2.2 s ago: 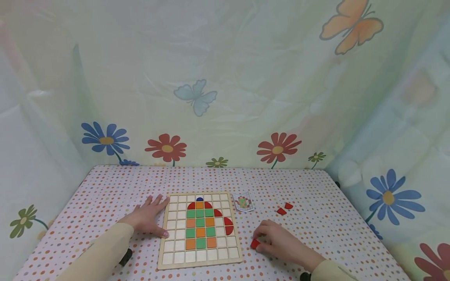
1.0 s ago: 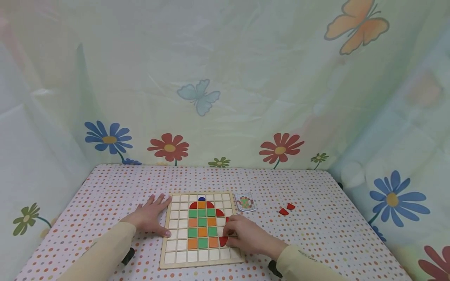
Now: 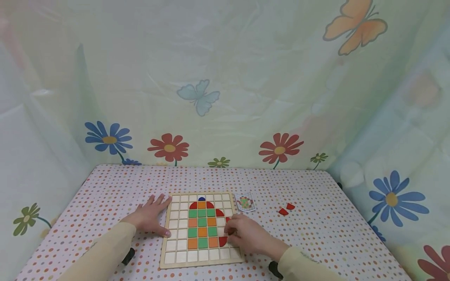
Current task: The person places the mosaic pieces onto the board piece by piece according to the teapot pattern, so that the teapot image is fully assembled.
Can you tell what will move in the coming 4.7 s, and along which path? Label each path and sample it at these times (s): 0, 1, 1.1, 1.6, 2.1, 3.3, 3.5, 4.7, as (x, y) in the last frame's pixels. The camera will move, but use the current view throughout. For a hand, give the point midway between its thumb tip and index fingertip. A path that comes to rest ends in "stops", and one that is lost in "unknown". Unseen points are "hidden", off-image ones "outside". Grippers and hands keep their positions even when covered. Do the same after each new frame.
red quarter-circle mosaic piece: hidden (276, 249) (276, 249) (276, 249) (274, 248) (225, 225) (213, 222) (173, 224)
right hand: (237, 238) (279, 235) (282, 237) (285, 247) (282, 249) (235, 227) (224, 223) (185, 225)

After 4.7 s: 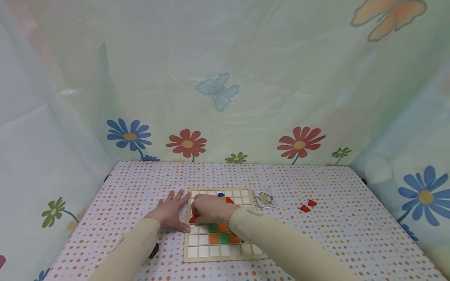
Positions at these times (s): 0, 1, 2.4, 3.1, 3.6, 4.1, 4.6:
right hand: (205, 221) (205, 220) (296, 198) (313, 210) (309, 212) stops

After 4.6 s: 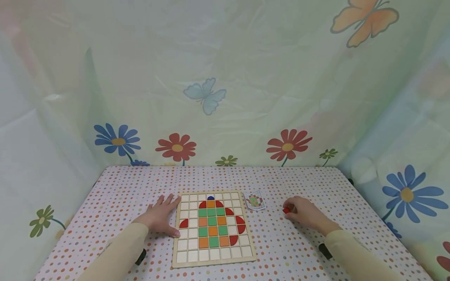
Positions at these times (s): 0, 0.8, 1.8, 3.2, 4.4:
red quarter-circle mosaic piece: (287, 210) (282, 206) (200, 220) (193, 223) (193, 223)
right hand: (295, 213) (290, 209) (210, 221) (205, 222) (229, 209)

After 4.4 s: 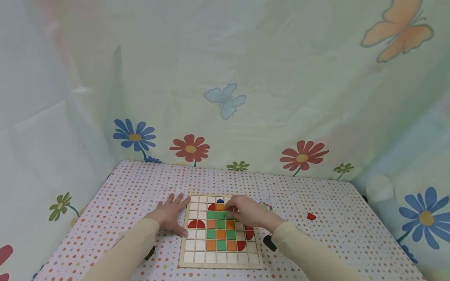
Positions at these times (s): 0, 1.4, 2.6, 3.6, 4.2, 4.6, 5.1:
red quarter-circle mosaic piece: (311, 216) (311, 216) (305, 219) (255, 216) (221, 220) (206, 229) (199, 232)
right hand: (237, 214) (320, 218) (318, 223) (266, 220) (232, 223) (216, 231) (211, 235)

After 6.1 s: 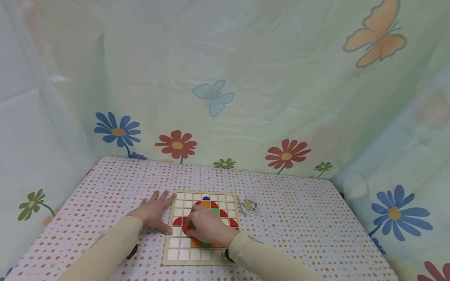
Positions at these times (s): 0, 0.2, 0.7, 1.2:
right hand: (197, 233) (198, 233) (198, 233) (200, 224)

